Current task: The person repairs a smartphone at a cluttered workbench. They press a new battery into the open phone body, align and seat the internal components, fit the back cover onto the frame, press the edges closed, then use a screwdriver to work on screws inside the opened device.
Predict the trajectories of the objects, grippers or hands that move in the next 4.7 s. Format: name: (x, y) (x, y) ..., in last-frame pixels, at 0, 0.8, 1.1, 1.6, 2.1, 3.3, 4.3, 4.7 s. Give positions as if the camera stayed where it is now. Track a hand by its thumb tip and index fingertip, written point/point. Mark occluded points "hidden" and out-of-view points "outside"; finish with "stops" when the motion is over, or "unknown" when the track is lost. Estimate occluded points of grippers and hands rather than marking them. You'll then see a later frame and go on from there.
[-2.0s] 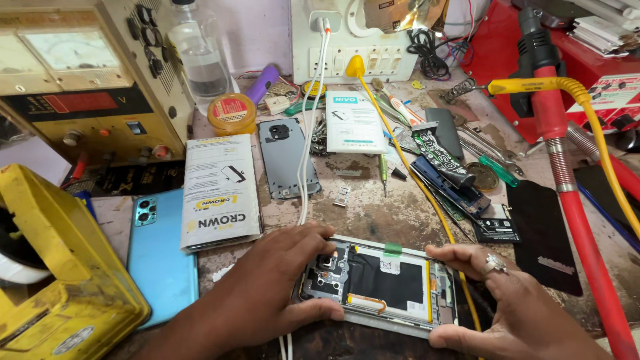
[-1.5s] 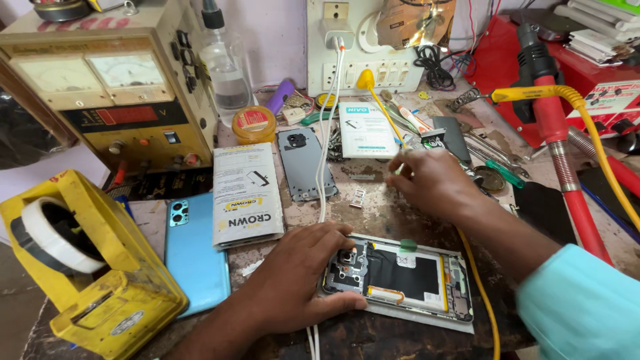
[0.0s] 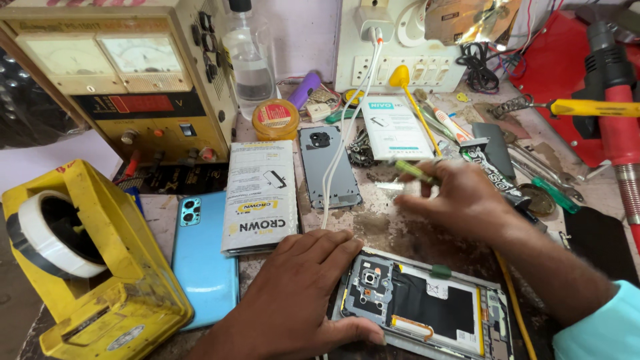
green precision screwdriver: (416, 173) (404, 204) (404, 249) (405, 253) (406, 251) (405, 219) (432, 223) (431, 223)
left hand: (379, 341)/(356, 243) (380, 346)/(380, 268) (381, 347)/(382, 279) stops
right hand: (396, 204)/(406, 179) (402, 220)/(405, 203) (406, 265)/(402, 253) (406, 266)/(396, 253) (402, 265)/(394, 258) (415, 231)/(395, 228) (431, 243)/(461, 193) (430, 244)/(460, 196)

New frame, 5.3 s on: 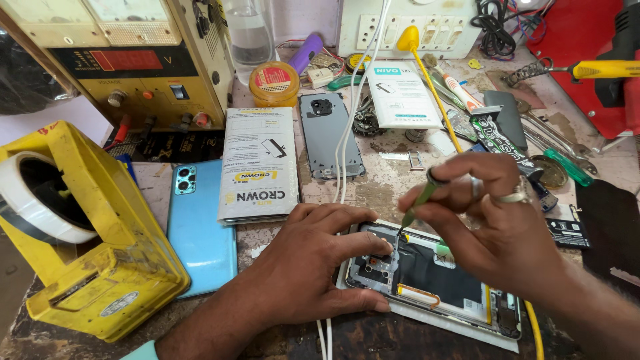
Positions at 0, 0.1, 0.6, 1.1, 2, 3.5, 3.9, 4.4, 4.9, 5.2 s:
green precision screwdriver: (421, 201) (423, 193) (420, 197) (421, 202) (421, 174) (416, 224) (419, 236) (421, 237) (474, 183) (447, 216)
open smartphone with exposed battery: (433, 279) (432, 279) (431, 279) (431, 278) (434, 273) (438, 263) (438, 264) (440, 263) (439, 267) (436, 268)
left hand: (380, 314)/(384, 251) (381, 315)/(383, 251) (384, 315)/(382, 254) (381, 318)/(381, 254) (388, 310)/(386, 250) (393, 305)/(376, 212) (394, 308)/(376, 214) (396, 309)/(378, 213) (394, 321)/(394, 258) (389, 331)/(391, 270)
right hand: (429, 214)/(448, 172) (419, 210)/(448, 155) (425, 216)/(445, 172) (422, 225)/(443, 178) (415, 201)/(437, 139) (406, 239)/(400, 218) (414, 250)/(404, 242) (417, 253)/(405, 242) (468, 201)/(485, 148) (442, 236)/(490, 183)

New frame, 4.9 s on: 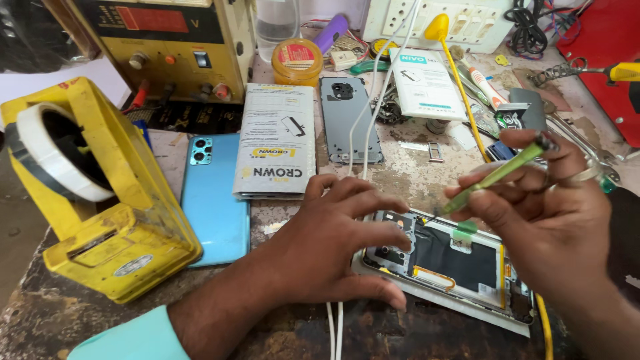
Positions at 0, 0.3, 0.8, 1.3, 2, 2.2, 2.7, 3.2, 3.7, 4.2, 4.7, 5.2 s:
green precision screwdriver: (490, 180) (460, 211) (450, 214) (444, 216) (434, 219) (433, 219) (435, 217) (438, 218) (405, 151) (425, 153) (425, 255) (430, 259)
left hand: (398, 311)/(402, 249) (392, 319)/(397, 261) (394, 322)/(393, 262) (392, 320)/(401, 259) (393, 320)/(397, 261) (393, 319)/(395, 263) (391, 311)/(396, 263) (391, 304)/(398, 262) (396, 288)/(384, 234) (394, 282)/(386, 206) (393, 279)/(385, 199) (391, 280)/(384, 198)
right hand: (483, 198)/(506, 146) (453, 231)/(509, 180) (449, 233)/(499, 185) (441, 234)/(478, 192) (434, 251)/(456, 204) (427, 253)/(462, 203) (435, 245)/(469, 199) (432, 246)/(476, 202) (391, 164)/(394, 153) (412, 165)/(427, 167) (432, 267)/(413, 247) (435, 271)/(413, 252)

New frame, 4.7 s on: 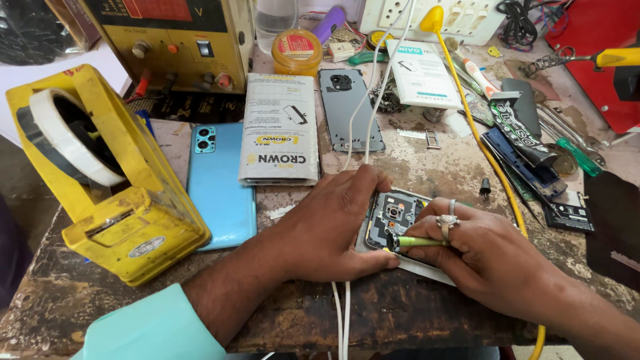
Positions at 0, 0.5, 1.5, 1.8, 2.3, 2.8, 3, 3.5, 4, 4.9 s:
green precision screwdriver: (422, 242) (427, 246) (470, 226) (465, 226) (451, 234) (445, 235) (444, 228) (450, 233) (441, 237) (406, 130)
left hand: (392, 264)/(383, 188) (390, 266)/(382, 187) (394, 269)/(386, 186) (393, 269)/(386, 186) (392, 275)/(386, 231) (387, 270)/(386, 230) (385, 271)/(384, 234) (385, 271)/(383, 231) (385, 271)/(383, 232) (388, 269)/(378, 190)
right hand: (429, 254)/(410, 235) (432, 258)/(410, 240) (465, 243)/(525, 196) (460, 245)/(518, 198) (454, 257)/(492, 208) (444, 257)/(480, 204) (447, 263)/(479, 217) (442, 254)/(479, 205) (432, 259)/(469, 207) (394, 150)/(398, 132)

